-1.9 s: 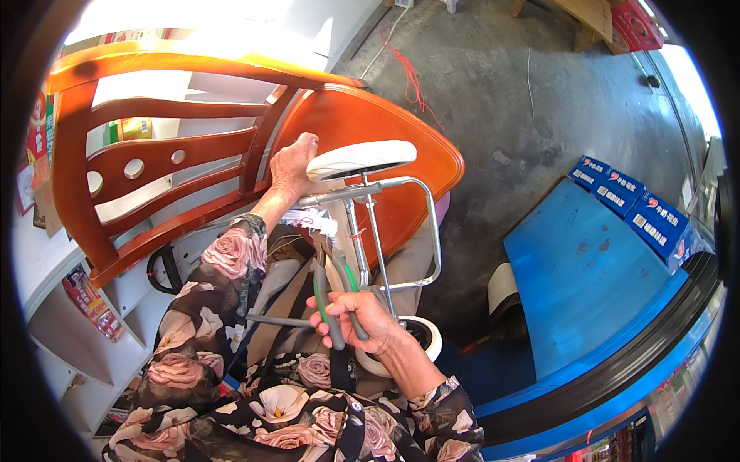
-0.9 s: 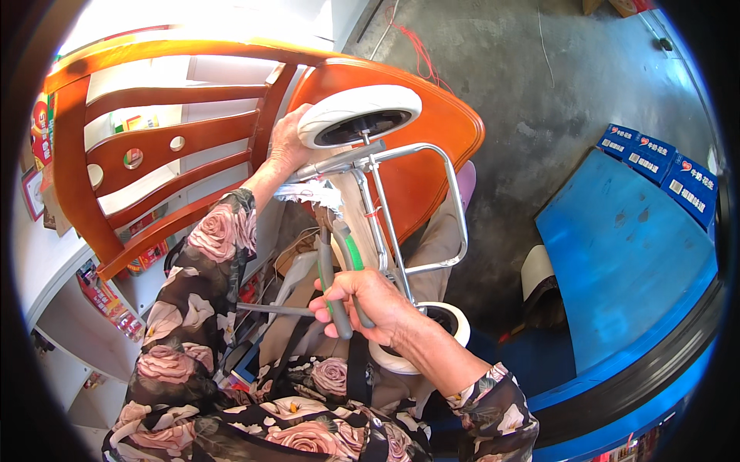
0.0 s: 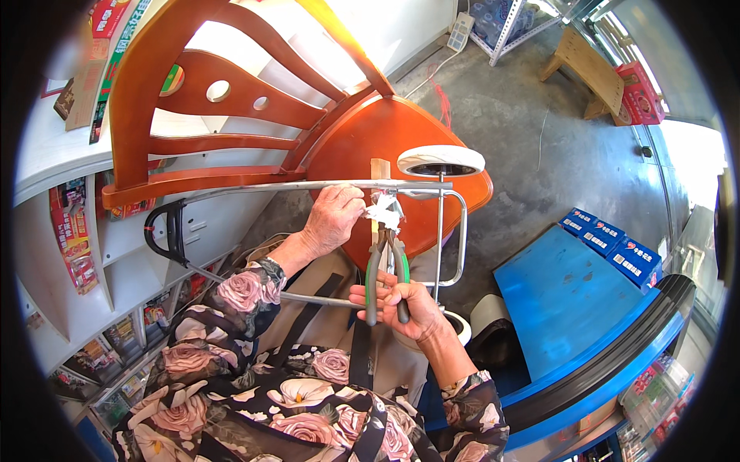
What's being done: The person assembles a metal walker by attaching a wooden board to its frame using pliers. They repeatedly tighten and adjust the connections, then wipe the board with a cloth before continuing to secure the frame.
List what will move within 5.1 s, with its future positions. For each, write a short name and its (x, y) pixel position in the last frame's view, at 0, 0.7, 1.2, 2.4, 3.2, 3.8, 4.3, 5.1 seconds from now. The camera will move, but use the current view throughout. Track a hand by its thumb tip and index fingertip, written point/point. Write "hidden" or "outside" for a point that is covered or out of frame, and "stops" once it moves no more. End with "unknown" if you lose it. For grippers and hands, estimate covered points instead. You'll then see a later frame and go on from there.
metal wheeled trolley frame with wooden board: (376, 237) (378, 239) (378, 239) (382, 229) (327, 259) (351, 248) (370, 249) outside
green-handled pliers: (386, 263) (421, 316) (433, 328) (455, 348) (458, 346) (488, 323) (540, 312) (540, 292)
bundle of white ties: (383, 211) (382, 242) (385, 336) (419, 342) (438, 324) (460, 310) (497, 308) (523, 286)
left hand: (359, 211)/(360, 207) (355, 287)/(357, 277) (390, 373)/(390, 372) (395, 198)/(390, 186) (265, 234)/(259, 225) (212, 252)/(220, 256) (199, 283)/(205, 278) (100, 347)/(93, 319)
right hand: (390, 301)/(370, 277) (423, 370)/(401, 336) (415, 388)/(402, 343) (447, 381)/(438, 347) (468, 366)/(454, 322) (492, 342)/(483, 322) (523, 327)/(528, 303) (544, 302)/(541, 285)

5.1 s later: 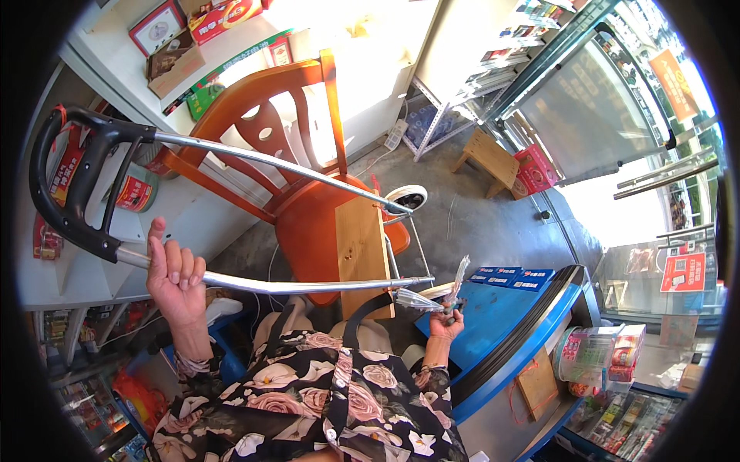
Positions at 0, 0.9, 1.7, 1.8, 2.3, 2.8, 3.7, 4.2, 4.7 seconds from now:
metal wheeled trolley frame with wooden board: (358, 254) (483, 291) (586, 413) (601, 426) (446, 351) (360, 282) (337, 222) (351, 227) (346, 217)
green-handled pliers: (451, 305) (474, 285) (432, 232) (438, 229) (495, 263) (473, 313) (410, 306) (452, 317) (513, 418)
bundle of white ties: (437, 300) (452, 281) (411, 248) (415, 246) (470, 255) (441, 309) (379, 302) (396, 327) (467, 412)
left hand: (147, 242)/(160, 216) (635, 75)/(613, 94) (708, 307)/(673, 266) unknown
right hand: (456, 311)/(451, 300) (471, 289)/(464, 279) (426, 228)/(427, 233) (428, 225)/(432, 232) (486, 269)/(485, 247) (462, 321)/(463, 300) (396, 319)/(394, 305) (421, 344)/(432, 323) (490, 422)/(502, 424)

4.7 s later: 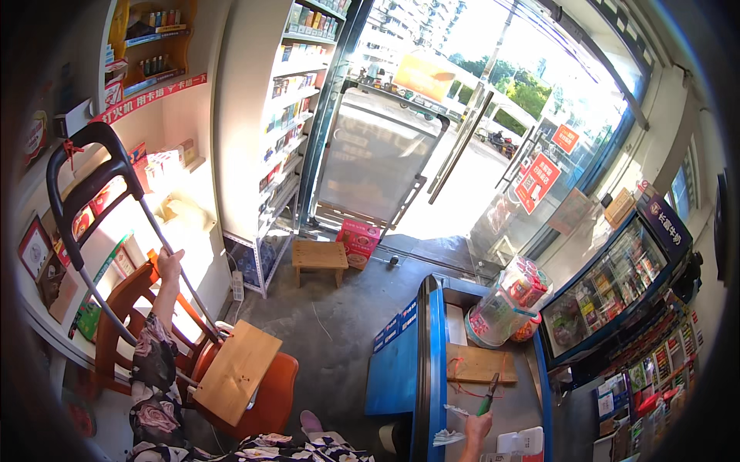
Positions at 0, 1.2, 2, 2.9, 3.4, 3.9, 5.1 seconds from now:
metal wheeled trolley frame with wooden board: (231, 367) (237, 363) (215, 365) (234, 366) (233, 381) (257, 390) (259, 401)
green-handled pliers: (488, 398) (467, 381) hidden hidden hidden hidden hidden
left hand: (181, 251)/(177, 248) (159, 245)/(153, 233) (184, 243)/(175, 231) (201, 380)/(206, 391) (214, 388)/(210, 394) (223, 401)/(221, 404) (225, 415)/(225, 417)
right hand: (476, 416)/(488, 408) (414, 362)/(425, 353) (247, 379)/(244, 364) (259, 394)/(245, 373) (217, 369)/(198, 357) (214, 384)/(213, 385) (216, 392)/(219, 394)

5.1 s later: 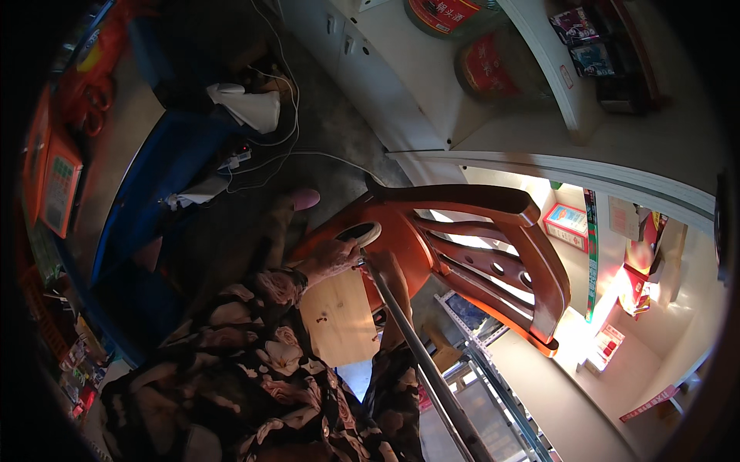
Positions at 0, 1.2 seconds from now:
metal wheeled trolley frame with wooden board: (345, 312) (354, 297)
left hand: (351, 256)/(348, 252) (363, 311)/(372, 300)
right hand: (381, 257)/(377, 252) (362, 329)/(349, 324)

